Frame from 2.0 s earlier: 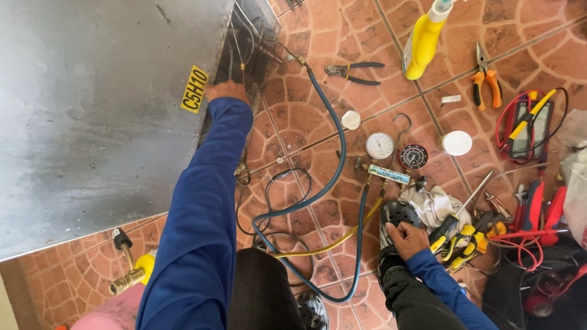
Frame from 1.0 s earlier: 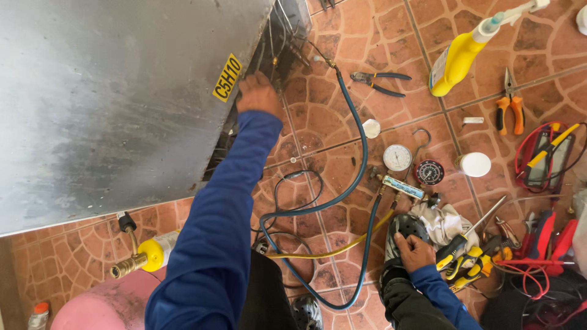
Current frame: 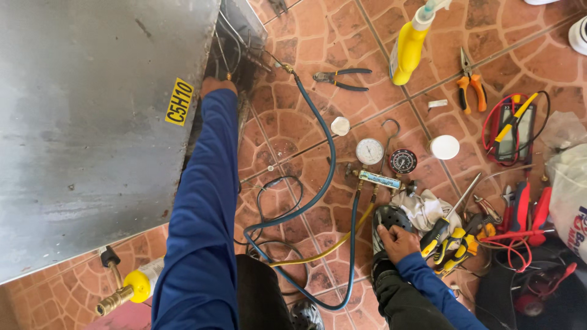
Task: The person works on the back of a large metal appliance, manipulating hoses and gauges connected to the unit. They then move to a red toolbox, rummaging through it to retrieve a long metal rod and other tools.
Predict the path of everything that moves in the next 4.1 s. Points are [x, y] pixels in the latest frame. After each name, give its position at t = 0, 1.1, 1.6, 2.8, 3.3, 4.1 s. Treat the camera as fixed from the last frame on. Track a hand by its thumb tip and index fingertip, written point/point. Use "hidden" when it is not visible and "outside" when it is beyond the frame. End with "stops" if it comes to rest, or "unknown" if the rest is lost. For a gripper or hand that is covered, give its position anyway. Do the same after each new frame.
left hand: [222, 82]/[216, 85] [222, 80]/[220, 84] [263, 83]/[232, 71] [239, 90]/[232, 87] [236, 94]/[231, 90] [240, 92]/[233, 85]
right hand: [380, 227]/[393, 243] [381, 229]/[392, 242] [384, 228]/[397, 239] [381, 229]/[395, 243] [391, 227]/[396, 237] [394, 227]/[399, 238]

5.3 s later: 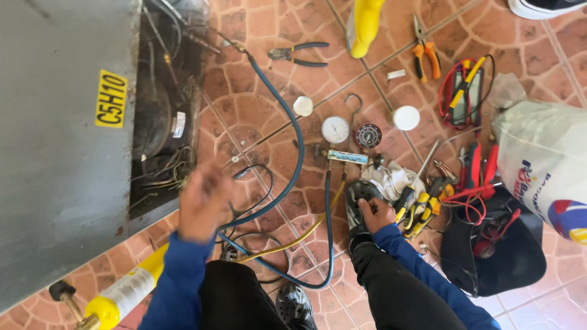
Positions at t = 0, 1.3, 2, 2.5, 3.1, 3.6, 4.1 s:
left hand: [231, 185]/[225, 169] [293, 248]/[289, 238] [290, 251]/[287, 245] [286, 257]/[283, 246] [281, 262]/[278, 253] [281, 256]/[277, 247] [283, 255]/[280, 249]

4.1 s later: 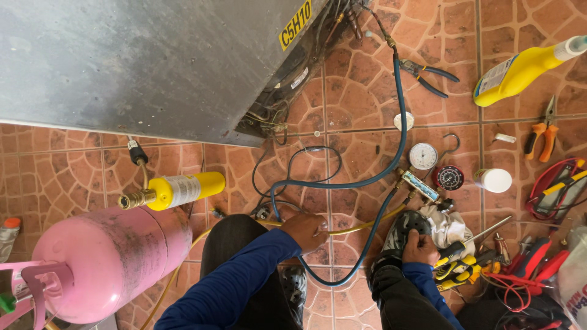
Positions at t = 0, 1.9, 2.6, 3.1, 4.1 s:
left hand: [328, 234]/[324, 228] [291, 132]/[279, 134] [324, 159]/[317, 147] [301, 78]/[294, 53] [293, 60]/[295, 49]

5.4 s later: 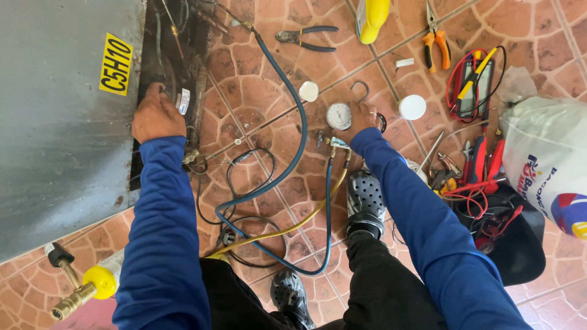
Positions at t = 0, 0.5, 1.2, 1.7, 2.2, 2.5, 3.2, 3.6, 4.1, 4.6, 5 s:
right hand: [335, 133]/[351, 102] [338, 134]/[356, 106] [336, 134]/[356, 105] [331, 132]/[349, 103] [372, 164]/[388, 151] [404, 123]/[423, 108] [371, 171]/[378, 177] [351, 185]/[358, 193] stops

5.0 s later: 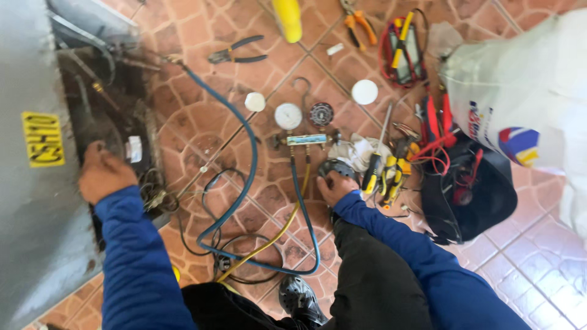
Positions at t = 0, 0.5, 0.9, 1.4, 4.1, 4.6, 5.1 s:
left hand: [106, 157]/[101, 142] [96, 160]/[96, 151] stops
right hand: [319, 180]/[328, 184] [320, 179]/[328, 183] [320, 179]/[327, 183] [321, 180]/[327, 183] [420, 213]/[434, 210] [430, 217]/[434, 214] [407, 225]/[422, 214]

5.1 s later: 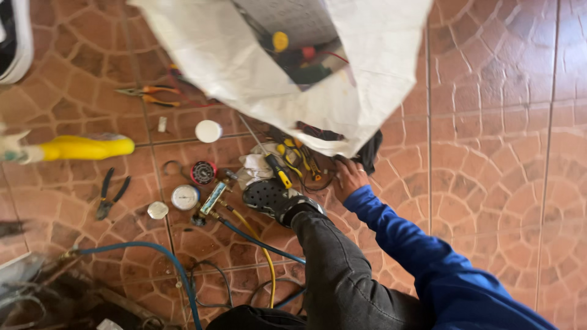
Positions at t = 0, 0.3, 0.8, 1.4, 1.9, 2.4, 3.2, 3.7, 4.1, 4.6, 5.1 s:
left hand: [62, 302]/[27, 306] outside outside outside outside outside outside outside outside outside outside
right hand: [336, 178]/[337, 159] [324, 163]/[322, 143] [133, 248]/[121, 238] outside outside outside outside outside outside outside outside

